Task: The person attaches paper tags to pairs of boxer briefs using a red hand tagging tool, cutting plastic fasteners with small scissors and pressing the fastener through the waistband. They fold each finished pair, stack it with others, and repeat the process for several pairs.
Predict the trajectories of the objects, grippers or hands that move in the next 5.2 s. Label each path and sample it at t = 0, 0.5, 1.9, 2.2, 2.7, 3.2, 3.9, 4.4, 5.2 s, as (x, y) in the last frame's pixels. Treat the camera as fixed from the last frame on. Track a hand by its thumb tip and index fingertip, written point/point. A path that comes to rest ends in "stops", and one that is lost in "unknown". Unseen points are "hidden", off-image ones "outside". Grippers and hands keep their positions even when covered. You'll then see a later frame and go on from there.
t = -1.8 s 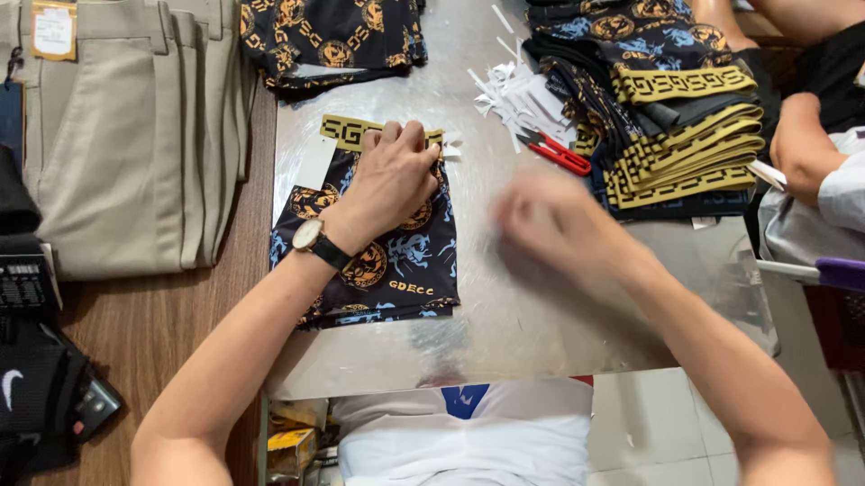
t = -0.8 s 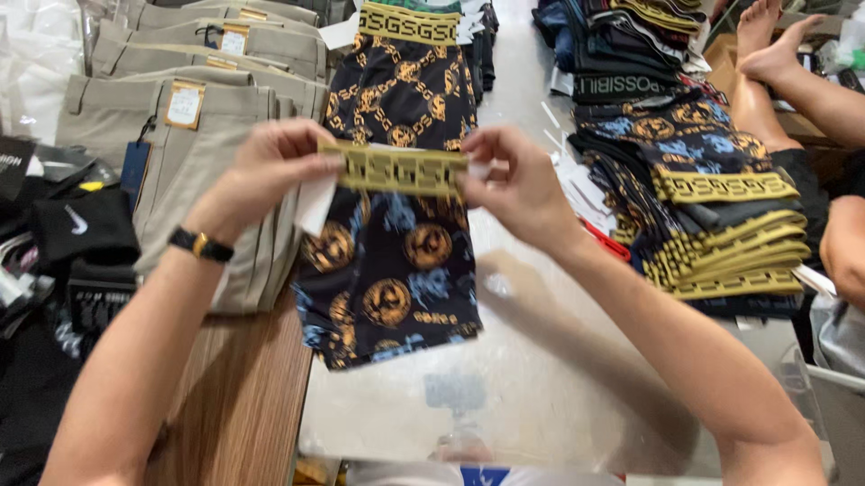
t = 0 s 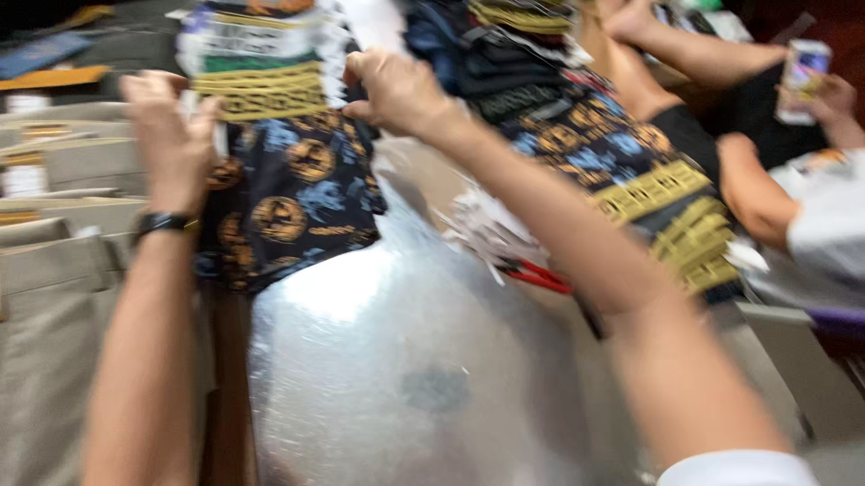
black patterned boxer briefs with gold waistband: (608, 162) (596, 173) outside outside outside outside outside outside (379, 390)
left hand: (224, 90)/(193, 79) (263, 261)/(247, 248) (437, 461)/(398, 480) (419, 471)/outside outside outside (513, 485)/(490, 470) outside (326, 309)/(309, 279)
right hand: (341, 108)/(351, 79) (676, 183)/(699, 191) (518, 430)/(519, 412) (522, 394)/(515, 373) (620, 437)/(647, 430) (630, 462)/(651, 456) (638, 427)/(669, 423) outside/(746, 465) (538, 242)/(548, 239)

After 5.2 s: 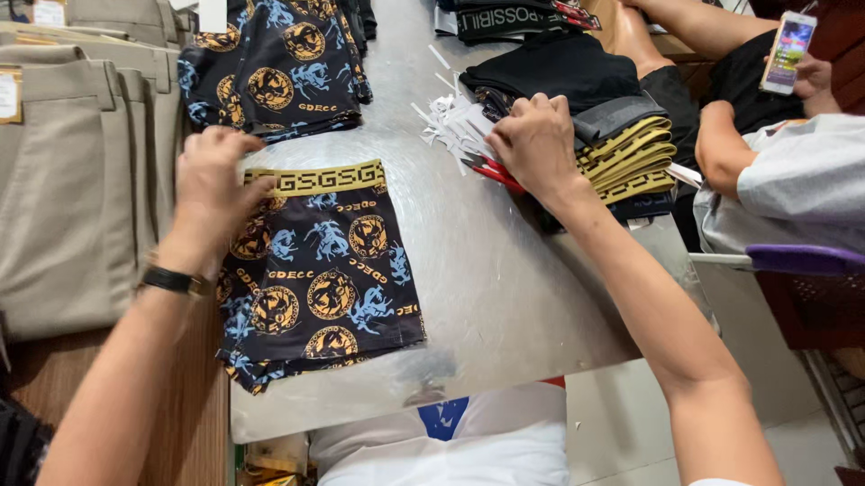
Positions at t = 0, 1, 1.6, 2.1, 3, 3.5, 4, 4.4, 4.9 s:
black patterned boxer briefs with gold waistband: (322, 270) (304, 266) stops
small white paper tag: hidden (427, 194) (433, 194) (426, 198) (417, 188) (421, 194) (410, 190) (407, 184) (408, 179)
small red-handled scissors: (495, 171) (495, 171) (495, 171) (495, 171) (495, 171) (495, 171) (495, 171) (486, 165) (470, 175)
left hand: (271, 181)/(256, 147) (416, 195)/(414, 183) (407, 193)/(421, 188) (412, 197)/(418, 188) (400, 189)/(406, 187) (405, 194)/(411, 188) (409, 190)/(416, 198) (404, 188)/(414, 186) (408, 189)/(414, 174)
right hand: (488, 135)/(499, 134) (445, 184)/(440, 180) (449, 195)/(438, 188) (441, 195)/(434, 188) (454, 174)/(449, 172) (432, 194)/(429, 187) (418, 213)/(421, 194) (485, 180)/(502, 170) (469, 170)/(460, 176)

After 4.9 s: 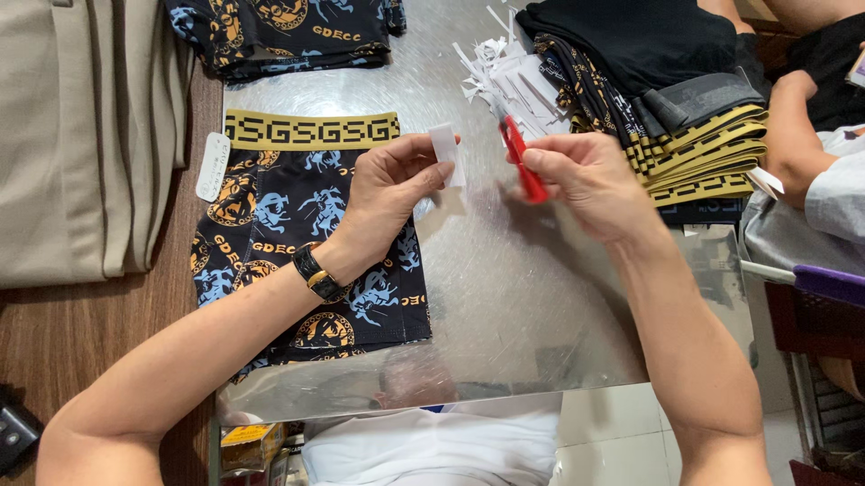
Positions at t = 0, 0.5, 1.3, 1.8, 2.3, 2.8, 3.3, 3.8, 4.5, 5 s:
small white paper tag: (447, 154) (438, 140) (439, 138) (439, 141) (445, 149) (449, 151) (455, 159) (458, 165) stops
small red-handled scissors: (520, 155) (491, 155) (475, 174) (477, 173) (477, 173) (478, 171) (481, 172) (481, 169) (482, 169) (518, 139)
left hand: (447, 167)/(455, 148) (437, 154)/(441, 149) (442, 161)/(441, 136) (444, 163)/(443, 139) (451, 172)/(450, 152) (449, 171)/(453, 155) (443, 166)/(451, 163) (448, 172)/(456, 168) (452, 177)/(459, 176) (448, 169)/(452, 167)
right hand: (526, 153)/(511, 157) (491, 176)/(471, 166) (471, 186)/(464, 182) (473, 186)/(463, 186) (476, 184)/(465, 182) (477, 185)/(464, 184) (479, 185)/(466, 184) (479, 185)/(464, 182) (480, 182)/(468, 181) (520, 125)/(498, 148)

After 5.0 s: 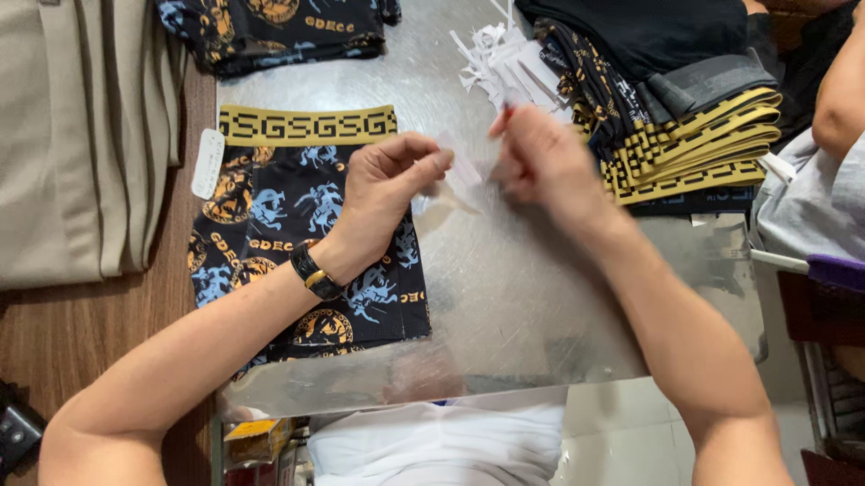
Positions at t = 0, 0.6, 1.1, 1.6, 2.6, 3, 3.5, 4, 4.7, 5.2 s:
small white paper tag: (457, 159) (437, 138) (471, 170) (463, 162) (454, 155) (452, 154) (452, 155) (449, 158) (449, 175) (432, 137)
small red-handled scissors: (510, 127) (540, 122) (516, 159) (510, 149) (470, 171) (468, 170) (469, 171) (473, 170) (476, 173) (509, 150)
left hand: (442, 159)/(447, 158) (440, 159)/(440, 145) (458, 183)/(471, 169) (450, 168)/(458, 146) (440, 154)/(451, 152) (437, 154)/(448, 149) (439, 154)/(449, 150) (439, 152)/(448, 147) (444, 164)/(450, 168) (423, 136)/(432, 130)
right hand: (514, 113)/(494, 138) (537, 126)/(562, 77) (521, 128)/(494, 180) (532, 133)/(489, 156) (476, 166)/(449, 174) (470, 172)/(445, 174) (473, 171)/(450, 179) (478, 169)/(455, 189) (482, 168)/(465, 196) (516, 120)/(481, 147)

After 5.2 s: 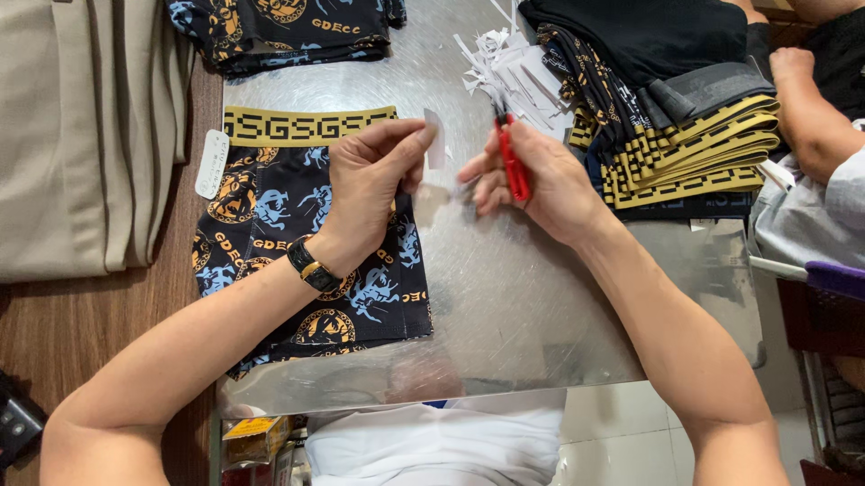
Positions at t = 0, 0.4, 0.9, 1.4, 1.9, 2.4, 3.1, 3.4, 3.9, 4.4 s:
small white paper tag: (435, 139) (474, 181) (436, 162) (430, 150) (430, 153) (434, 160) (440, 170) (429, 148) (460, 181) (458, 170)
small red-handled scissors: (510, 153) (519, 140) (530, 140) (476, 174) (473, 167) (477, 170) (479, 178) (516, 165) (521, 150) (509, 169)
left hand: (426, 138)/(435, 131) (461, 189)/(471, 181) (447, 168)/(454, 166) (434, 153)/(443, 151) (435, 152)/(444, 154) (443, 162)/(449, 160) (450, 175)/(456, 171) (433, 152)/(444, 145) (460, 192)/(470, 169) (451, 174)/(458, 172)
right hand: (517, 123)/(482, 149) (513, 138)/(503, 155) (499, 151)/(502, 160) (483, 168)/(462, 187) (484, 169)/(464, 191) (487, 175)/(474, 199) (489, 182)/(477, 203) (516, 136)/(490, 163) (480, 176)/(493, 166) (505, 153)/(490, 165)

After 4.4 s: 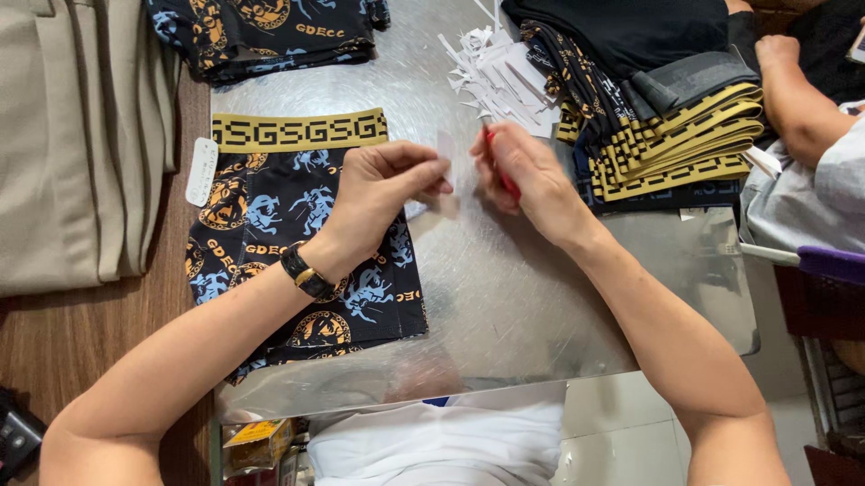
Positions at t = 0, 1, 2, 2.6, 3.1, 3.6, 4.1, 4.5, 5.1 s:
small white paper tag: (445, 162) (429, 135) (443, 172) (445, 175) (432, 149) (429, 143) (430, 144) (439, 149) (441, 153)
small red-handled scissors: (497, 159) (460, 167) (476, 188) (475, 192) (486, 155) (476, 166) (474, 166) (482, 157) (471, 165)
left hand: (438, 167)/(446, 165) (420, 146)/(431, 143) (438, 170)/(440, 176) (440, 173)/(442, 180) (428, 149)/(434, 154) (423, 146)/(432, 152) (423, 146)/(432, 153) (433, 155)/(438, 156) (432, 155)/(441, 156)
right hand: (492, 143)/(478, 156) (468, 168)/(458, 193) (485, 183)/(480, 213) (480, 187)/(478, 215) (490, 163)/(478, 172) (471, 173)/(469, 171) (470, 173)/(468, 171) (492, 152)/(478, 183) (479, 165)/(469, 191)

